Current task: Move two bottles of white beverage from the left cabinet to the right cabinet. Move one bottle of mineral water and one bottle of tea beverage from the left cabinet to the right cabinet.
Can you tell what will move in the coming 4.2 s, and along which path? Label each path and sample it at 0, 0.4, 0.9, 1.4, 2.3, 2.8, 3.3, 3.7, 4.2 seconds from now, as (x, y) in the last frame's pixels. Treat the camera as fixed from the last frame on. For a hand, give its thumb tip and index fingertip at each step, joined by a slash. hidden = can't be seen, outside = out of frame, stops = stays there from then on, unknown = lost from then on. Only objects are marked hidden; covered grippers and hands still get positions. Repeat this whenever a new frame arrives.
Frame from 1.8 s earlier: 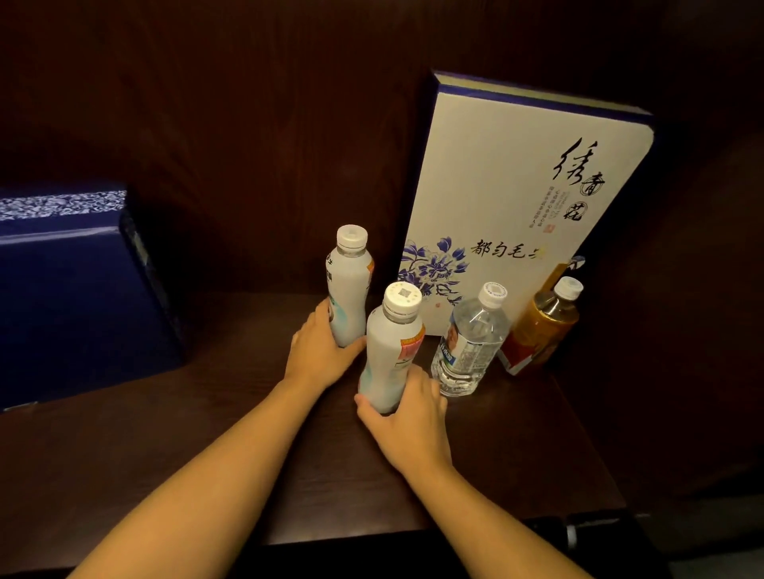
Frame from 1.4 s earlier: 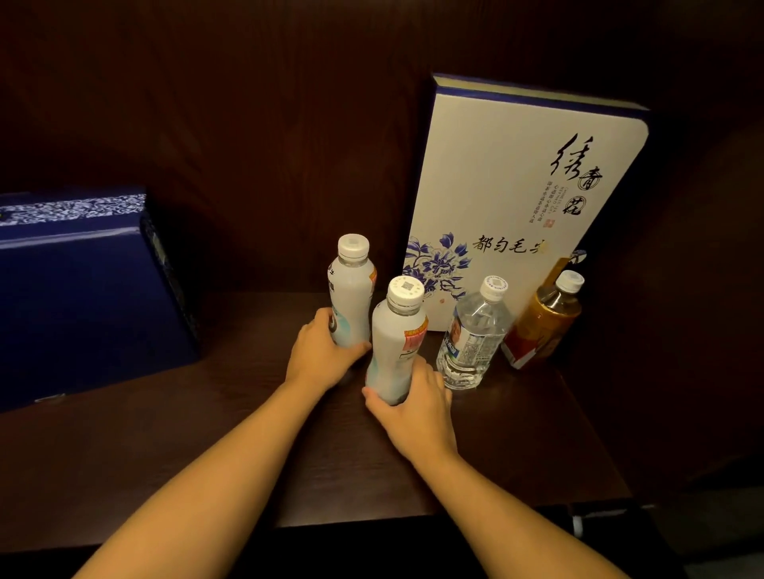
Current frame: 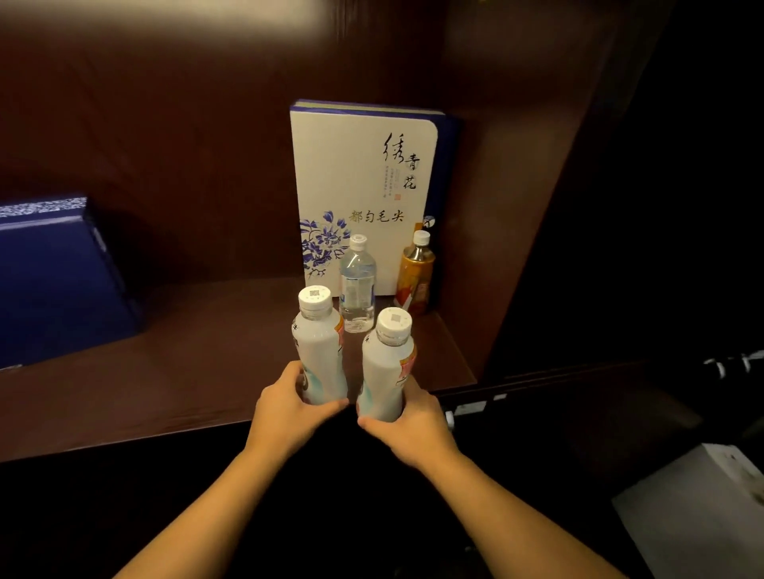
white beverage bottle: (320, 349) (461, 399) (598, 385) (573, 309) (551, 311) stops
white beverage bottle: (387, 367) (532, 400) (650, 392) (635, 325) (624, 301) stops
left hand: (348, 402)/(321, 375) (477, 453)/(434, 410) (600, 444)/(557, 396) (583, 358)/(544, 335) (556, 354)/(518, 336) (562, 359)/(518, 333) (518, 379)/(504, 377) (394, 344)/(380, 342) (377, 318)/(338, 295)
right hand: (362, 420)/(383, 382) (492, 458)/(505, 414) (605, 448)/(615, 404) (601, 372)/(614, 341) (602, 350)/(606, 321) (614, 351)/(615, 326) (574, 384)/(582, 385) (445, 357)/(439, 351) (395, 313)/(427, 290)

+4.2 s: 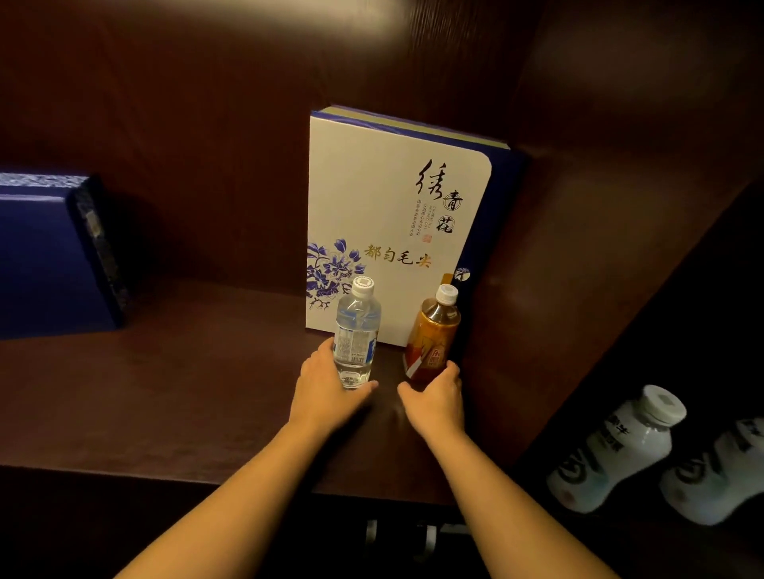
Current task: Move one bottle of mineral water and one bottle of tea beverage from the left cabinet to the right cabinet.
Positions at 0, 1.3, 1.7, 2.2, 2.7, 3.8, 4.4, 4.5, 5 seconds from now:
clear mineral water bottle: (356, 334) (360, 398) (403, 554) outside outside outside stops
amber tea bottle: (431, 338) (432, 418) (495, 568) outside outside outside outside outside outside
left hand: (377, 385)/(341, 343) (383, 459)/(354, 410) outside/(393, 544) outside outside outside outside/(761, 460) outside/(760, 462) outside
right hand: (403, 381)/(451, 360) (401, 471)/(433, 433) outside/(492, 571) outside outside outside outside outside outside

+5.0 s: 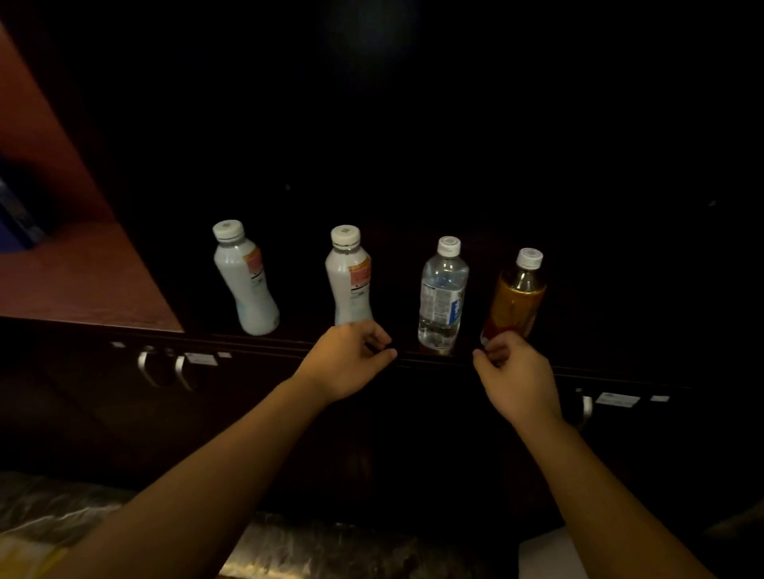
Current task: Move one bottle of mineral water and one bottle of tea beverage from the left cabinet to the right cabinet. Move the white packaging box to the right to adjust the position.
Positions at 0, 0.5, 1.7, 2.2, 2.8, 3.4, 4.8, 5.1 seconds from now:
white box with blue flowers: (121, 165) (121, 165) (121, 165) (121, 165) (121, 165) (124, 171) (151, 204) (166, 218)
left hand: (394, 353)/(389, 344) (113, 360)/(109, 361) (153, 264)/(135, 243) (160, 249)/(148, 232) (148, 257)/(132, 237) (116, 277)/(104, 253) (56, 316)/(47, 299) (5, 297)/(12, 282)
right hand: (475, 353)/(484, 351) (226, 351)/(233, 354) (205, 259)/(242, 243) (217, 252)/(251, 240) (199, 254)/(237, 245) (182, 274)/(217, 264) (133, 311)/(177, 302) (107, 315)/(135, 320)

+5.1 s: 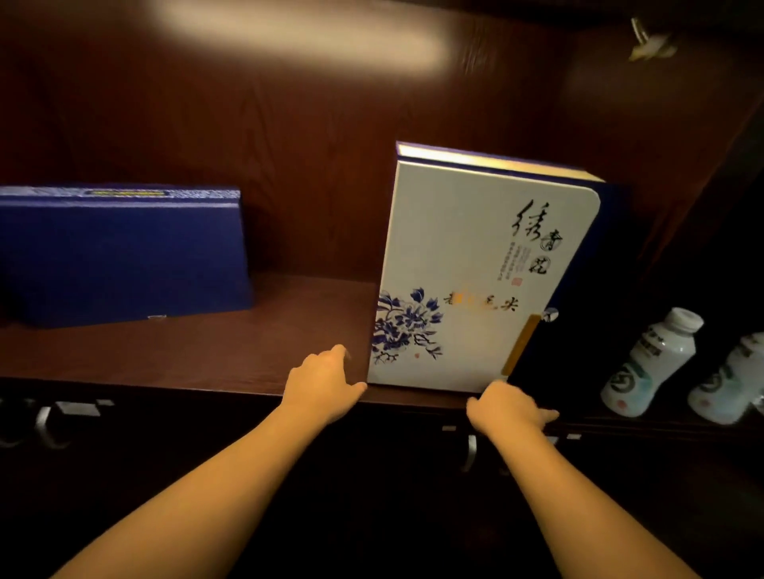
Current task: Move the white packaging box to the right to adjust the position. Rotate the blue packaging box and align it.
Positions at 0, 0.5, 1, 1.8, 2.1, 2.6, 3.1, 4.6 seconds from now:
dark blue packaging box: (125, 255) (125, 255) (125, 255) (188, 284) (201, 303) (213, 307) (223, 321) (212, 314)
left hand: (367, 381)/(347, 360) (123, 279)/(122, 263) (46, 226)/(49, 215) (111, 172)/(69, 206) (150, 182)/(92, 208) (218, 227)/(186, 199) (144, 257)/(191, 201) (50, 253)/(99, 211)
right hand: (477, 400)/(500, 404) (278, 298)/(292, 293) (182, 191)/(186, 176) (165, 199)/(191, 192) (142, 216)/(200, 209) (166, 240)/(181, 223) (214, 203)/(233, 201) (116, 222)/(189, 222)

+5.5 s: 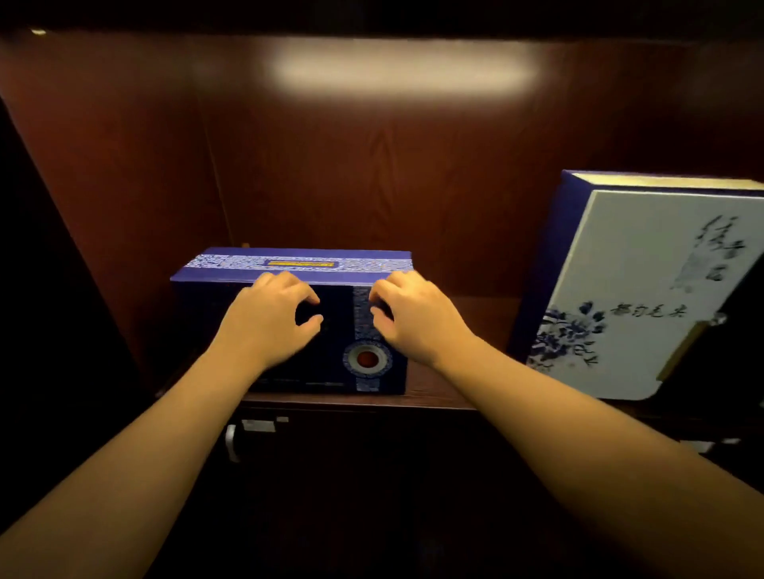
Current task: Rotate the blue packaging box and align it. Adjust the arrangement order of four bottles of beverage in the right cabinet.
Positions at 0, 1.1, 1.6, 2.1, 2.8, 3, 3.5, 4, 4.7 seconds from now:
left hand: (320, 319)/(314, 302) outside outside outside outside outside outside outside outside
right hand: (376, 310)/(379, 302) outside outside outside outside outside outside outside outside

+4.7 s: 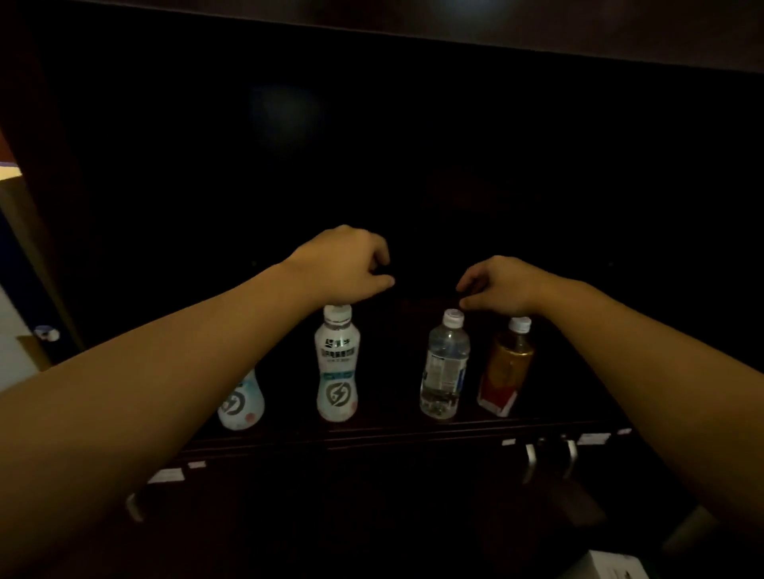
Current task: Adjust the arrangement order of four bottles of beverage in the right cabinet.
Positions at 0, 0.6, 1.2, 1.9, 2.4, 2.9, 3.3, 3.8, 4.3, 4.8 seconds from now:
white beverage bottle: (338, 363) (338, 363) (338, 363) (338, 363) (338, 363) (338, 363) (338, 363) (337, 361) (326, 361) (288, 367)
clear mineral water bottle: (444, 367) (446, 369) (436, 368) (432, 368) (433, 368) (430, 366) (433, 363) (426, 363) (401, 365) (359, 368)
left hand: (392, 279)/(385, 260) (470, 327)/(456, 312) (448, 327)/(449, 312) (445, 326)/(447, 310) (443, 325)/(446, 309) (436, 325)/(441, 308) (393, 358)/(384, 329) (360, 410)/(315, 386) (342, 412)/(315, 394) (315, 417)/(286, 400)
right hand: (459, 303)/(457, 288) (511, 325)/(514, 317) (510, 324)/(507, 314) (504, 328)/(509, 317) (505, 327)/(496, 309) (505, 328)/(496, 308) (489, 356)/(489, 319) (407, 413)/(443, 370) (385, 410)/(408, 381) (346, 417)/(370, 386)

